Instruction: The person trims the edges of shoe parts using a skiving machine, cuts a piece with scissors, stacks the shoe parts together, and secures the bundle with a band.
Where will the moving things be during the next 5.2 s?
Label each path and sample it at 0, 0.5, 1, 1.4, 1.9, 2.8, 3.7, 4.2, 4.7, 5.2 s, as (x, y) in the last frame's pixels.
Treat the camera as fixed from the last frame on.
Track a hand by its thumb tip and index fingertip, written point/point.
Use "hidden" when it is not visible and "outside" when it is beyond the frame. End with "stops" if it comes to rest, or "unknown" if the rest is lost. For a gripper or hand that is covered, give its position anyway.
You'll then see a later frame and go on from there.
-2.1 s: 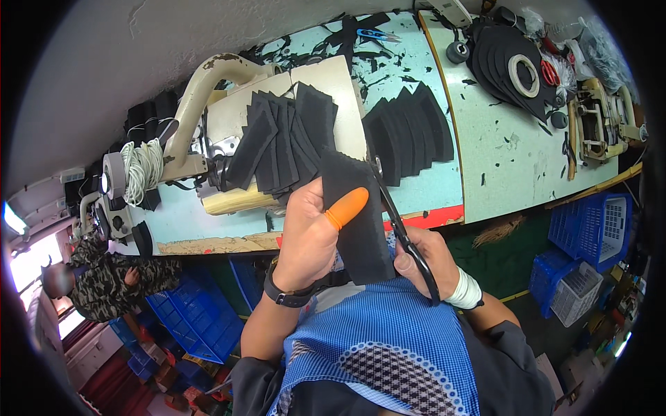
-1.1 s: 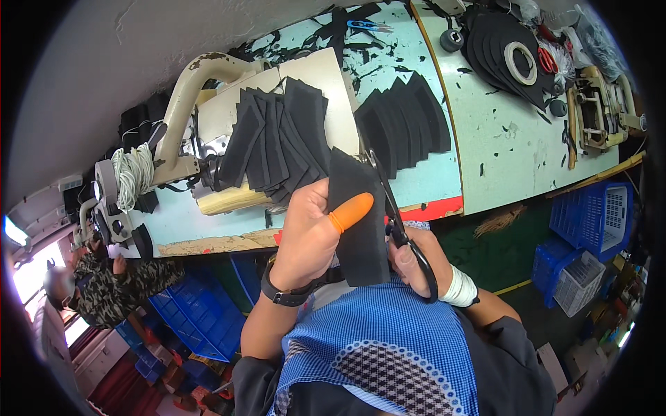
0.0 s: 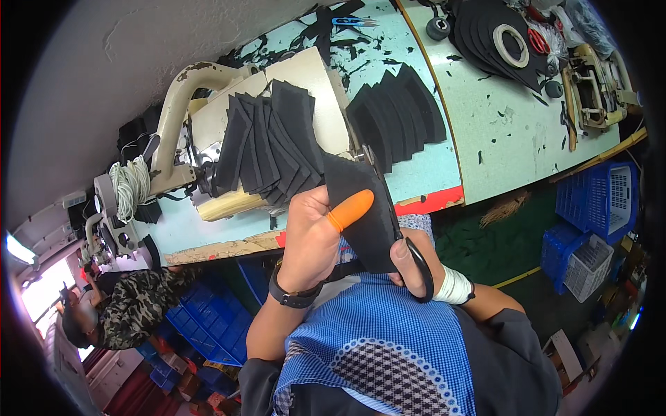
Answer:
single black shoe part: (362, 213) (347, 207) (355, 211) (356, 212) (357, 215) (366, 215) (356, 208) stops
left hand: (359, 200)/(370, 187) (351, 190)/(359, 177) (358, 194)/(366, 182) (358, 196)/(366, 182) (360, 200)/(369, 188) (364, 200)/(373, 185) (359, 193)/(365, 178) stops
right hand: (392, 243)/(381, 259) (401, 254)/(395, 264) (391, 252)/(393, 264) (393, 252)/(396, 265) (399, 253)/(399, 262) (395, 247)/(391, 260) (391, 255)/(393, 260) (394, 251)/(396, 266) stops

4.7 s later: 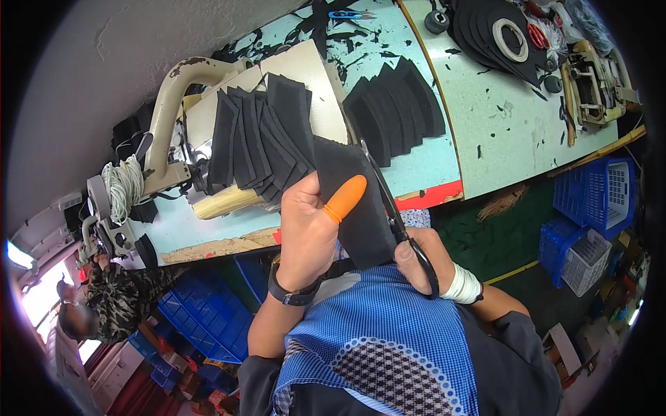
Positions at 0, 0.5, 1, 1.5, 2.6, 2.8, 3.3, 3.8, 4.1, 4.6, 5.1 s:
large black scissors: (398, 220) (398, 219) (398, 220) (403, 219) (380, 27) (374, 34) stops
single black shoe part: (354, 203) (359, 204) (360, 206) (370, 212) (250, 182) (248, 189) (245, 241) (186, 218) (188, 214) (188, 116) (188, 116)
large stack of black shoe parts: (262, 136) (262, 136) (262, 136) (262, 136) (262, 136) (262, 136) (262, 136) (262, 136) (262, 136) (262, 136) (285, 127)
left hand: (357, 188)/(363, 172) (361, 191)/(366, 173) (362, 190)/(368, 176) (366, 196)/(375, 183) (205, 190)/(213, 143) (206, 197)/(218, 148) (240, 249)/(247, 229) (190, 209)/(195, 220) (195, 200)/(199, 210) (204, 220)/(206, 230) (220, 245)/(223, 253)
right hand: (397, 249)/(401, 259) (394, 246)/(398, 260) (396, 246)/(404, 262) (397, 240)/(399, 258) (384, 41)/(395, 30) (360, 63)/(358, 39) (257, 237)/(263, 230) (225, 197)/(227, 187) (227, 194)/(221, 173) (258, 187)/(254, 171) (255, 139)/(321, 94)

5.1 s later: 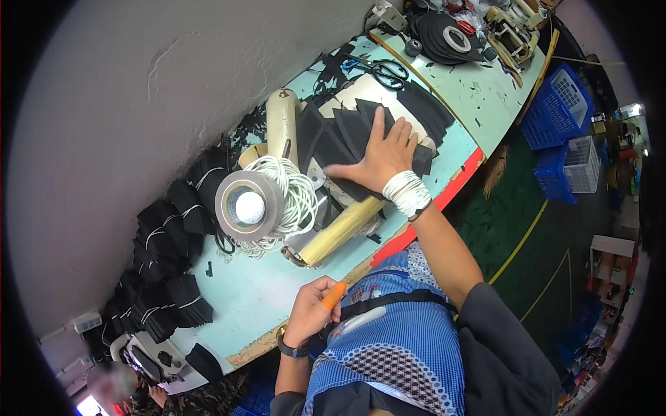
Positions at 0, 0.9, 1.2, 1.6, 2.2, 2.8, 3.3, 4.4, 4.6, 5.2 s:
single black shoe part: (308, 130) (308, 130) (292, 151) (437, 135) hidden hidden hidden hidden hidden hidden
large stack of black shoe parts: (364, 148) (383, 225) (411, 244) (419, 203) (417, 219) (417, 212) (423, 218) (471, 201) (460, 196) (432, 218)
small stack of black shoe parts: (427, 112) (427, 112) (427, 112) (427, 112) (398, 123) (447, 124) (450, 198) hidden hidden hidden
left hand: (342, 284)/(344, 295) (384, 220)/(381, 202) (393, 248)/(389, 224) (368, 208)/(395, 182) (420, 228)/(398, 208) (411, 218)/(382, 197) (444, 221)/(420, 198) (473, 220)/(435, 179) (460, 216)/(411, 183) (429, 233)/(408, 210)
right hand: (338, 169)/(388, 111) (416, 231)/(406, 171) (300, 137)/(314, 114) (434, 149)/(430, 137) (397, 139)/(413, 108) (453, 133)/(432, 122) (468, 207)/(422, 195) (507, 229)/(453, 207) (492, 222)/(439, 198) (448, 209)/(416, 188)

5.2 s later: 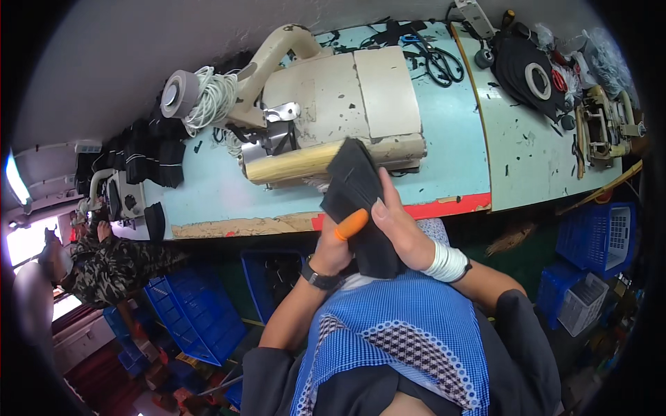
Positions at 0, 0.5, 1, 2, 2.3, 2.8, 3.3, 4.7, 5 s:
large stack of black shoe parts: (361, 208) (280, 262) (241, 237) (205, 230) (204, 216) (195, 216) (201, 225) (217, 222) (191, 250)
white elastic band: hidden hidden hidden hidden hidden hidden (235, 138) hidden (232, 198)
thin black scrap strip: hidden (272, 110) (288, 146) (316, 207) (361, 216) hidden hidden hidden hidden
left hand: (352, 221)/(358, 190) (240, 291)/(254, 238) (220, 254)/(238, 219) (201, 243)/(215, 210) (203, 225)/(221, 200) (185, 226)/(216, 205) (194, 233)/(208, 215) (195, 244)/(212, 219) (193, 271)/(189, 227)
right hand: (373, 207)/(381, 176) (287, 110)/(279, 103) (298, 125)/(292, 117) (333, 212)/(349, 206) (347, 252)/(367, 238) (193, 188)/(193, 178) (237, 139)/(240, 137) (225, 205)/(237, 188) (229, 202)/(242, 217)

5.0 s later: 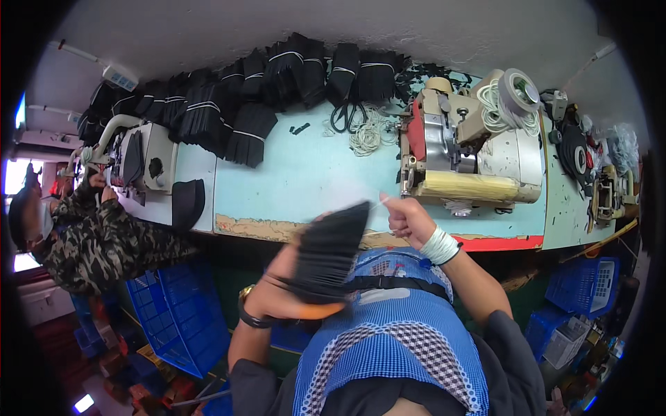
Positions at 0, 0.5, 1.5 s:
large stack of black shoe parts: (328, 255) (306, 262) (253, 250)
white elastic band: (383, 199) (338, 267) (255, 253)
left hand: (327, 285)/(325, 222) (289, 279)/(291, 245) (255, 257)/(259, 235)
right hand: (380, 202)/(391, 223) (365, 255)/(398, 253) (274, 206)/(287, 192)

